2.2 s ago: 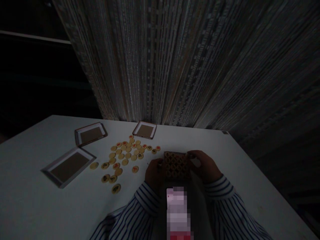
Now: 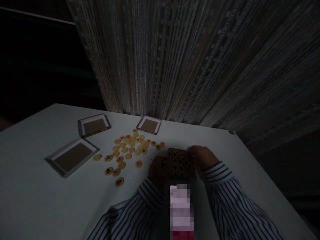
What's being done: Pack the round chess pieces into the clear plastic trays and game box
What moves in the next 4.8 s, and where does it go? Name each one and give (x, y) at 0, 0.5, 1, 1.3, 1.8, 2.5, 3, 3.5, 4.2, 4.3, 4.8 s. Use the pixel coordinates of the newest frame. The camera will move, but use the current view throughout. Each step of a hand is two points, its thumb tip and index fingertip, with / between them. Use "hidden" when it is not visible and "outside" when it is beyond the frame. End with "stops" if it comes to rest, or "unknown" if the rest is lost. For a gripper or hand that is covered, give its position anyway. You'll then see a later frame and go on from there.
round chess piece with black character: (158, 147) (158, 147) (158, 147) (158, 147) (158, 147) (158, 147) hidden hidden (161, 143) (163, 142) (169, 147)
left hand: (168, 160)/(168, 159) (168, 160)/(168, 159) (168, 160)/(168, 159) (167, 160)/(168, 160) (168, 160)/(167, 160) (163, 157)/(163, 157) (158, 146)/(159, 146) (160, 149)/(160, 144) (164, 145)/(164, 138) (166, 145)/(165, 138) (174, 148)/(171, 143)
right hand: (190, 155)/(186, 155) (188, 156)/(185, 155) (192, 156)/(187, 155) (194, 161)/(190, 159) (193, 161)/(191, 159) (199, 146)/(197, 146) (186, 143)/(183, 143) (182, 148)/(179, 146) stops

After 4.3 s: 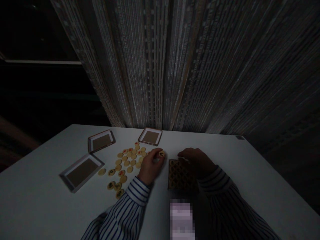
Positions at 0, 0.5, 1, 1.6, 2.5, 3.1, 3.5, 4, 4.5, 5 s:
round chess piece with black character: (162, 154) (168, 158) (170, 161) (171, 160) hidden hidden hidden hidden hidden hidden
left hand: (163, 157)/(163, 150) (170, 160)/(169, 154) (172, 162)/(170, 160) (171, 159)/(170, 159) (166, 161)/(167, 160) (168, 163)/(169, 161) stops
right hand: (181, 159)/(178, 157) (181, 159)/(178, 157) (179, 163)/(175, 161) (174, 165)/(173, 162) (184, 162)/(182, 157) (186, 166)/(185, 162) stops

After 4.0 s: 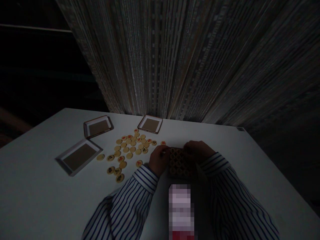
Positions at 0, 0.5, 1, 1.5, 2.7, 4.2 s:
left hand: (168, 151)/(170, 149) (168, 151)/(170, 149) (168, 151)/(170, 149) (167, 151)/(169, 149) (168, 174)/(167, 163) (166, 174)/(167, 165)
right hand: (187, 155)/(185, 152) (186, 154)/(185, 152) (186, 155)/(184, 151) (186, 155)/(184, 151) (198, 176)/(195, 161) (192, 177)/(188, 165)

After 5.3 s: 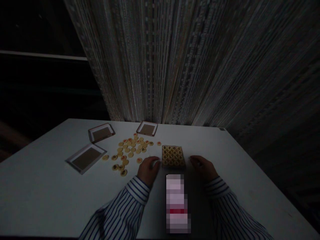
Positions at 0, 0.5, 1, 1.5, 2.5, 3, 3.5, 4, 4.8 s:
left hand: (158, 162)/(159, 159) (157, 163)/(158, 162) (167, 166)/(169, 160) (170, 166)/(171, 160) (169, 167)/(170, 160) (168, 166)/(170, 158) (159, 159)/(161, 158) (148, 154)/(147, 152) (127, 134)/(128, 132)
right hand: (192, 161)/(189, 158) (187, 164)/(186, 161) (180, 164)/(179, 159) (178, 164)/(178, 159) (181, 163)/(181, 160) (184, 164)/(183, 161) (194, 159)/(192, 159) (192, 156)/(190, 156) (169, 133)/(168, 135)

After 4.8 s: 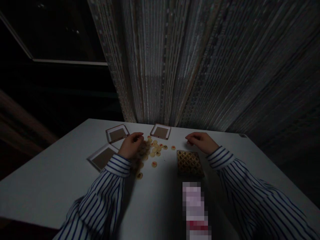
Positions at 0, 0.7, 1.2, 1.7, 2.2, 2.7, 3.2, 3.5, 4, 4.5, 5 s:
printed Chinese chess box lid: (161, 131) (161, 131) (161, 131) (162, 127) (169, 126) (181, 137) (188, 148) (188, 149) (190, 150) (189, 152) (186, 154)
left hand: (144, 138)/(144, 135) (150, 129)/(149, 128) (154, 129)/(154, 129) (152, 128)/(154, 127) (158, 130)/(160, 127) (168, 143)/(169, 138) (175, 154)/(175, 148) (174, 155)/(173, 150) (176, 156)/(175, 149) (171, 154)/(175, 150) (169, 154)/(171, 149)
right hand: (187, 138)/(185, 140) (169, 135)/(170, 135) (167, 133)/(168, 133) (169, 131)/(169, 131) (179, 130)/(176, 132) (194, 144)/(190, 142) (205, 155)/(200, 150) (205, 158)/(200, 151) (207, 159)/(203, 152) (205, 161)/(201, 152) (198, 168)/(200, 150)

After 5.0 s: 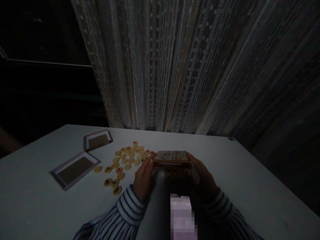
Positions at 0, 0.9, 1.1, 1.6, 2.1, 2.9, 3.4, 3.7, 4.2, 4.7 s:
left hand: (151, 159)/(156, 154) (153, 161)/(156, 153) (156, 162)/(158, 153) (158, 162)/(158, 154) (157, 162)/(156, 153) (159, 161)/(156, 155) (156, 161)/(153, 156) (156, 161)/(152, 155) (156, 161)/(153, 154) (153, 159)/(149, 152)
right hand: (185, 174)/(187, 153) (187, 178)/(189, 153) (189, 175)/(190, 153) (188, 175)/(191, 153) (185, 175)/(188, 155) (185, 174)/(188, 156) (184, 174)/(186, 157) (184, 174)/(186, 158) (193, 165)/(192, 155) (190, 167)/(187, 161)

